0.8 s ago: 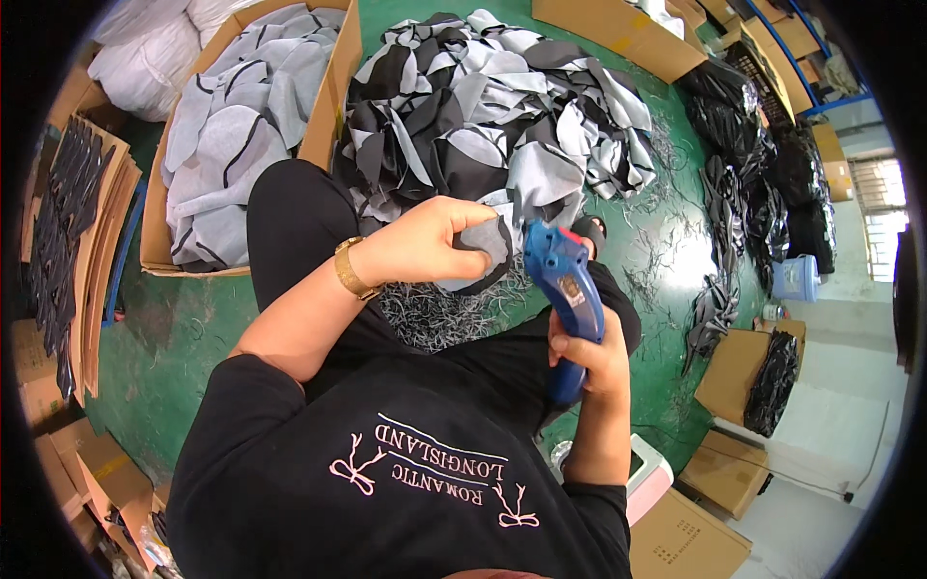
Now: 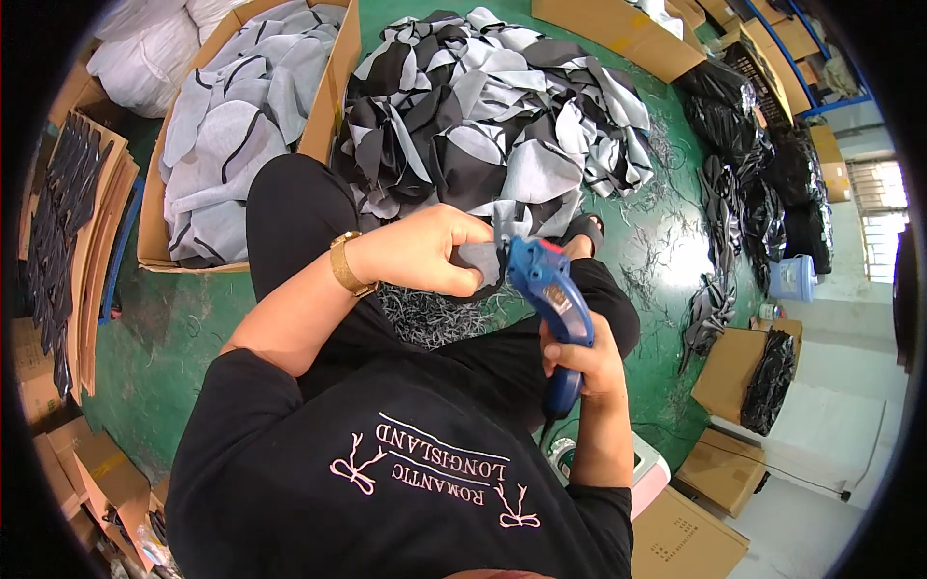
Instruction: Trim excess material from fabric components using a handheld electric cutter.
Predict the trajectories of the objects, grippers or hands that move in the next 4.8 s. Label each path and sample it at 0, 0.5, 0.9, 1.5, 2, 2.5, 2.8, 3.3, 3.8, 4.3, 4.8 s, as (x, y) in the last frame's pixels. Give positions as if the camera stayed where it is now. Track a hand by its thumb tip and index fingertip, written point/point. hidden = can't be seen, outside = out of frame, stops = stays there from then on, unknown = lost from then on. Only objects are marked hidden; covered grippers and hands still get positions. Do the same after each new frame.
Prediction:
blue electric cutter: (559, 307) (548, 247) (567, 266) (552, 318) (567, 316) (585, 282) (589, 247) (551, 241) (565, 337) (564, 325) (548, 240)
grey fabric piece with black seam: (481, 261) (493, 292) (491, 244) (484, 214) (478, 216) (493, 238) (493, 241) (494, 240) (484, 210) (493, 221) (496, 270)
left hand: (471, 279)/(470, 271) (487, 225)/(518, 233) (494, 212)/(506, 205) (500, 219)/(506, 200) (496, 228)/(509, 208) (498, 240)/(514, 226) (498, 241)/(509, 217) (516, 223)/(524, 209) (507, 225)/(514, 203) (513, 249)/(521, 222) (507, 237)/(519, 237)
right hand: (547, 353)/(542, 323) (524, 296)/(535, 266) (545, 303)/(554, 279) (534, 361)/(534, 337) (552, 358)/(551, 335) (565, 329)/(563, 303) (562, 283)/(567, 265) (528, 278)/(541, 255) (564, 376)/(549, 356) (562, 363)/(543, 343) (525, 273)/(541, 251)

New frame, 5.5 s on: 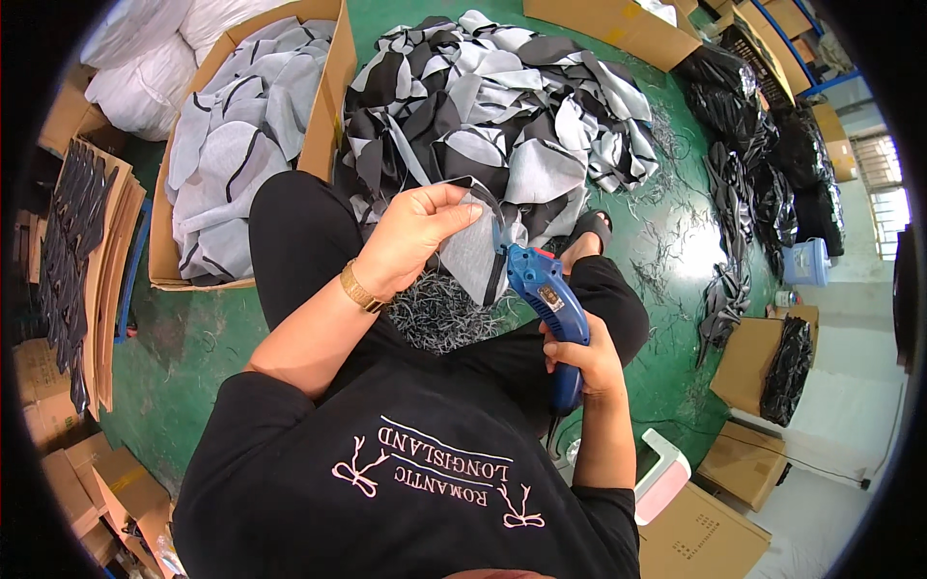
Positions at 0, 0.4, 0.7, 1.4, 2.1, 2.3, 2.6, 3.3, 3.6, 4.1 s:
blue electric cutter: (558, 311) (566, 308) (556, 287) (565, 246) (552, 298) (539, 300) (547, 298) (602, 262) (598, 261) (629, 241)
grey fabric piece with black seam: (474, 249) (473, 271) (448, 280) (459, 244) (458, 227) (457, 239) (459, 257) (196, 146) (221, 156) hidden
left hand: (475, 213)/(482, 207) (482, 231)/(486, 231) (474, 260)/(479, 256) (472, 208)/(473, 208) (449, 184)/(458, 178) (455, 191)/(464, 185) (466, 210)/(471, 206) (177, 160)/(168, 152) (244, 180)/(236, 173) (463, 134)/(462, 133)
right hand: (549, 349)/(545, 326) (556, 347)/(552, 321) (558, 334)/(551, 305) (566, 288)/(564, 281) (535, 335)/(549, 299) (527, 339)/(536, 307) (534, 334)/(543, 306) (594, 277)/(586, 255) (589, 275)/(585, 253) (627, 271)/(602, 239)

